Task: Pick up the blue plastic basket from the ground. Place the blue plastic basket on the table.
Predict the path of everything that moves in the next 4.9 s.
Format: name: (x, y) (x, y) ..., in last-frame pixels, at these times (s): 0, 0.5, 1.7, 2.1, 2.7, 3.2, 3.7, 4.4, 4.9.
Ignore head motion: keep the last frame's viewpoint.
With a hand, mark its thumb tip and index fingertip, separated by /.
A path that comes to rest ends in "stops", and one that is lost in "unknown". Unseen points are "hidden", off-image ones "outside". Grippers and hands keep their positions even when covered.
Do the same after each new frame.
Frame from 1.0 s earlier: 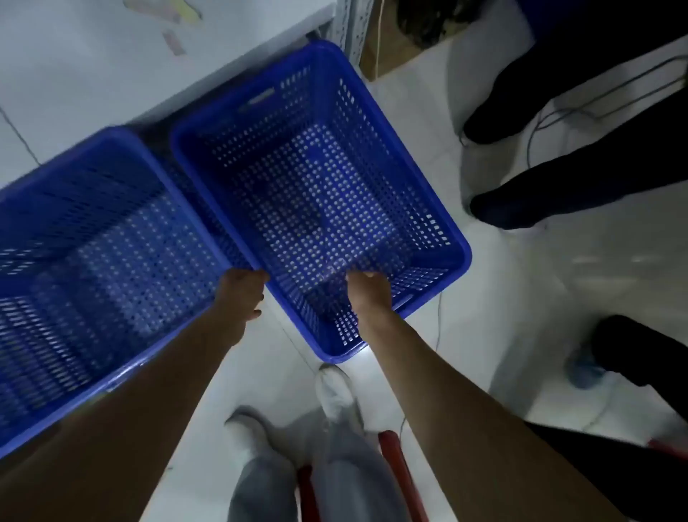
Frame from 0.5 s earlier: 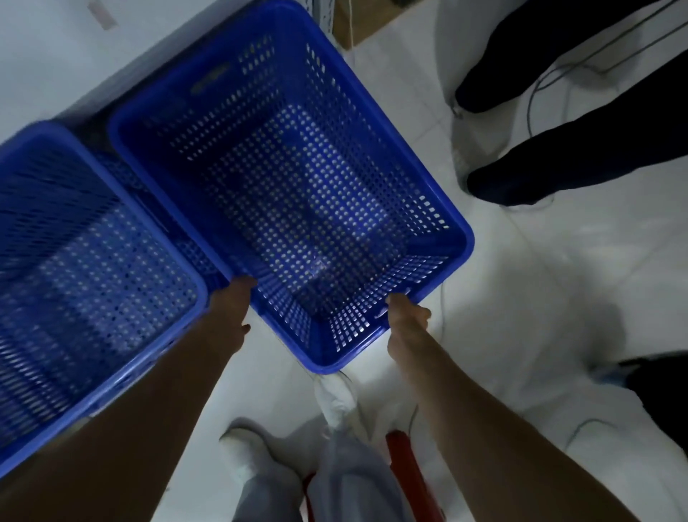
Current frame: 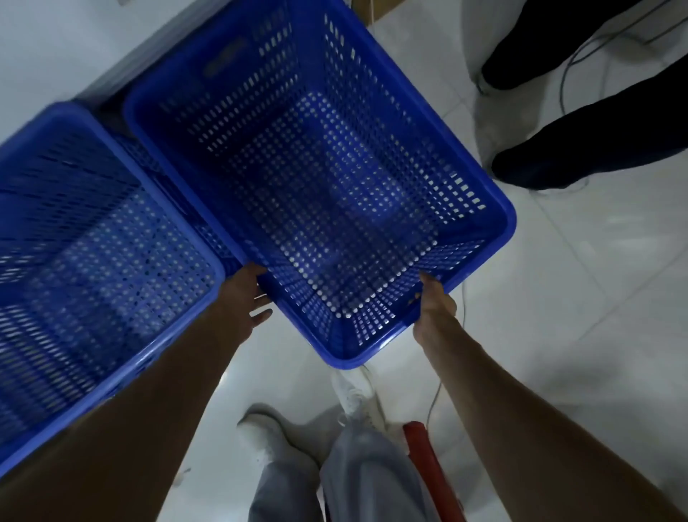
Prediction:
blue perforated plastic basket: (320, 181) (359, 207) hidden (243, 111) outside outside outside outside outside
left hand: (267, 271)/(267, 273) (262, 234)/(251, 246) unknown
right hand: (412, 272)/(416, 283) (483, 291)/(470, 307) unknown

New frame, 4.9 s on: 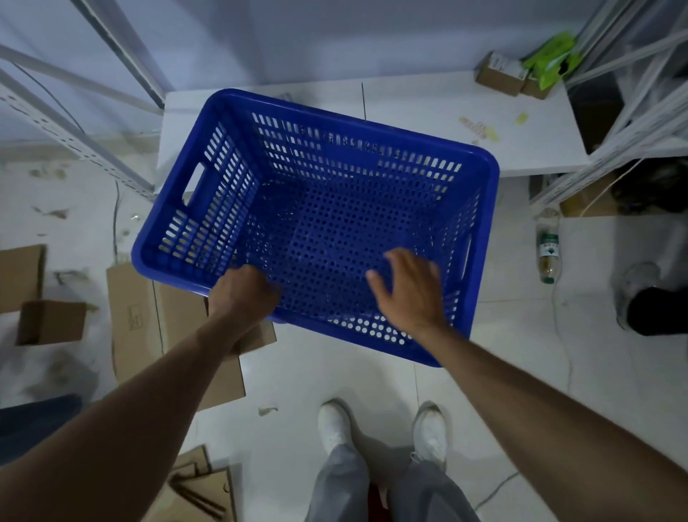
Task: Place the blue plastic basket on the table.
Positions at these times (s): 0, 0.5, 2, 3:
blue perforated plastic basket: (320, 228) (314, 227) (328, 209) (327, 203)
left hand: (271, 285)/(260, 293) (289, 334)/(301, 303) (287, 306)/(286, 305) (298, 304)/(288, 299)
right hand: (371, 271)/(389, 259) (375, 360)/(369, 348) (409, 297)/(408, 296) (402, 299)/(410, 299)

